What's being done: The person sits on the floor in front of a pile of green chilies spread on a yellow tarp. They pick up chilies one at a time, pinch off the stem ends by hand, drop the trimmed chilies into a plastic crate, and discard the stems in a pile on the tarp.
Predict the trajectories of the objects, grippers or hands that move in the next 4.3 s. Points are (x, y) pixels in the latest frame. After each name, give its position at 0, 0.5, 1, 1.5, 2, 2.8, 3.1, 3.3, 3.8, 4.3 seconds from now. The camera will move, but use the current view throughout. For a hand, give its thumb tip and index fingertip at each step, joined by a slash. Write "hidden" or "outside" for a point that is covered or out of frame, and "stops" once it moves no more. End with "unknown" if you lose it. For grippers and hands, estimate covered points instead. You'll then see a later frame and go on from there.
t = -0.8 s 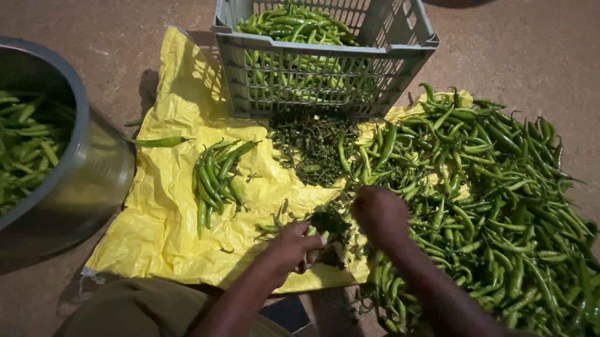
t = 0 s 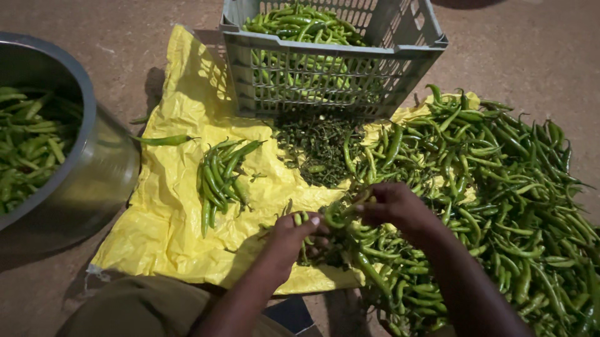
bunch of green chilies: (303, 223) (293, 216) (315, 224) (314, 228) (312, 231) (296, 214) (299, 218) (297, 215) (284, 211) (312, 226)
slender light green chili: hidden (322, 231) (332, 252) (330, 248) hidden hidden hidden hidden hidden hidden
left hand: (316, 220)/(321, 221) (314, 216)/(307, 204) (333, 232)/(326, 216) (327, 235)/(328, 225) (324, 235)/(318, 222) (317, 212)/(313, 216) (322, 220)/(313, 223) (317, 217)/(314, 218) (298, 209)/(297, 207) (324, 228)/(316, 221)
right hand: (359, 210)/(358, 212) (345, 240)/(336, 231) (340, 219)/(339, 225) (336, 219)/(335, 228) (340, 209)/(342, 211) (332, 223)/(329, 216) (327, 227)/(326, 219) (334, 221)/(329, 215) (353, 218)/(351, 214) (338, 231)/(335, 223)

